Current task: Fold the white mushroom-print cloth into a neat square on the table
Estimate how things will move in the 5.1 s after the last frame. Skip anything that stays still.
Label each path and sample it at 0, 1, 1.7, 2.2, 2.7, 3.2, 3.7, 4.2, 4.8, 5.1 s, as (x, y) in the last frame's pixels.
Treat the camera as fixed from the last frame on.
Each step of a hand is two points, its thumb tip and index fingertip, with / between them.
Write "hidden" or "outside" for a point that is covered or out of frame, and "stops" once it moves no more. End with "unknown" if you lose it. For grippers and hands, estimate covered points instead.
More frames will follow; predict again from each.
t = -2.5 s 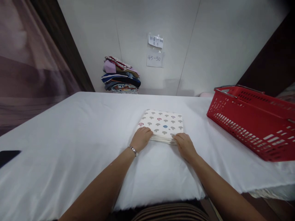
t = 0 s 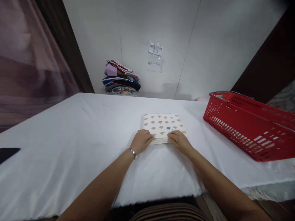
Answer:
left hand: (153, 137)/(153, 140) (151, 138)/(155, 139) (154, 138)/(154, 139) (154, 138)/(153, 141) (156, 140)/(155, 141) (156, 139)/(155, 141) (155, 139)/(155, 140) (156, 140)/(154, 142) (155, 139)/(152, 144) (160, 123)/(158, 122)
right hand: (170, 138)/(166, 136) (171, 138)/(167, 137) (169, 138)/(165, 137) (170, 138)/(166, 138) (169, 139)/(165, 137) (189, 129)/(187, 131) (183, 133)/(185, 138) (185, 134)/(186, 134) (170, 126)/(172, 121) (169, 126)/(171, 121)

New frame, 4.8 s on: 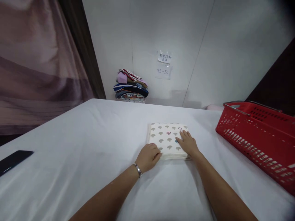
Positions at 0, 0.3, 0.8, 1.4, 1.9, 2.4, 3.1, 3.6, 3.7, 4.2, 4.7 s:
left hand: (161, 154)/(158, 159) (167, 136)/(166, 134) (163, 135)/(159, 128) (167, 130)/(160, 125) (163, 128)/(158, 123) (153, 135)/(147, 129) (158, 149)/(155, 149) (158, 156)/(160, 159) (158, 159)/(161, 160) (157, 157)/(159, 158) (154, 127)/(148, 127)

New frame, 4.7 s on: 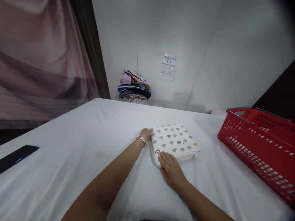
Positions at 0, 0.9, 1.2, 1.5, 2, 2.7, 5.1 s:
white mushroom-print cloth: (173, 142) (173, 141) (173, 141) (170, 141) (171, 142) (172, 142) (200, 146)
left hand: (154, 130)/(148, 129) (165, 136)/(162, 130) (164, 138)/(162, 132) (164, 138)/(162, 132) (169, 143)/(165, 134) (162, 159)/(161, 147) (168, 157)/(169, 137)
right hand: (164, 167)/(157, 157) (163, 167)/(158, 155) (164, 168)/(159, 156) (185, 147)/(186, 138) (188, 148)/(190, 140) (192, 142)/(194, 139) (224, 126)/(217, 132)

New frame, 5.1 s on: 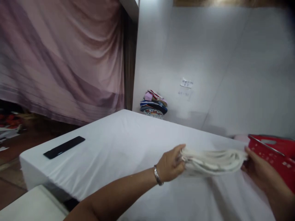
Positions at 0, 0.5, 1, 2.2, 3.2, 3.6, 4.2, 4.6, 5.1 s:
white mushroom-print cloth: (213, 161) (182, 175) (181, 179) (179, 175) (179, 178) (179, 178) (176, 175) (176, 176) (178, 176)
left hand: (181, 163)/(183, 145) (162, 148)/(161, 152) (160, 149)/(156, 146) (160, 148)/(160, 150) (168, 149)/(164, 150) (165, 148)/(163, 149) (175, 156)/(174, 153) (175, 157)/(173, 150) (175, 157)/(173, 150)
right hand: (241, 147)/(234, 152) (195, 147)/(195, 151) (189, 149)/(191, 147) (177, 149)/(175, 148) (177, 148)/(175, 149) (173, 148)/(172, 150) (174, 148)/(172, 148) (179, 153)/(179, 147) (176, 154)/(176, 147)

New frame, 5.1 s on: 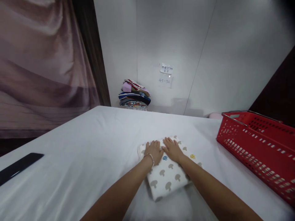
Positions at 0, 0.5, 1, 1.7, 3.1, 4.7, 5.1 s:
white mushroom-print cloth: (168, 166) (167, 164) (172, 162) (171, 165) (167, 166) (171, 168) (165, 143)
left hand: (163, 149)/(161, 142) (139, 147)/(139, 146) (144, 145)/(143, 147) (152, 150)/(153, 143) (160, 151)/(155, 143) (160, 148)/(157, 142) (158, 126)/(155, 121)
right hand: (164, 145)/(163, 138) (163, 147)/(164, 140) (150, 160)/(149, 150) (146, 184)/(144, 166) (162, 144)/(162, 136) (183, 144)/(171, 138) (186, 129)/(178, 125)

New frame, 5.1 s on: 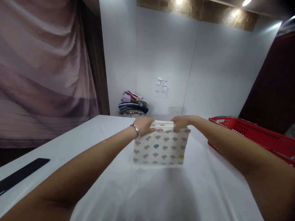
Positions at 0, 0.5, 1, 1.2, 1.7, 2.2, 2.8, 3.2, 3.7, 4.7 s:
white mushroom-print cloth: (161, 144) (154, 151) stops
left hand: (154, 129)/(152, 126) (144, 165)/(149, 159) (160, 165)/(158, 158) (162, 158)/(162, 157) (158, 159)/(159, 160) (158, 158)/(157, 160) (158, 163)/(157, 164) (157, 164)/(156, 164) (156, 162)/(154, 165) (152, 166)/(154, 165)
right hand: (177, 132)/(171, 129) (169, 161)/(161, 154) (179, 158)/(176, 154) (179, 156)/(177, 156) (173, 158)/(174, 161) (177, 161)/(178, 164) (178, 162)/(174, 163) (173, 165)/(170, 163) (174, 164)/(169, 162) (176, 163)/(170, 163)

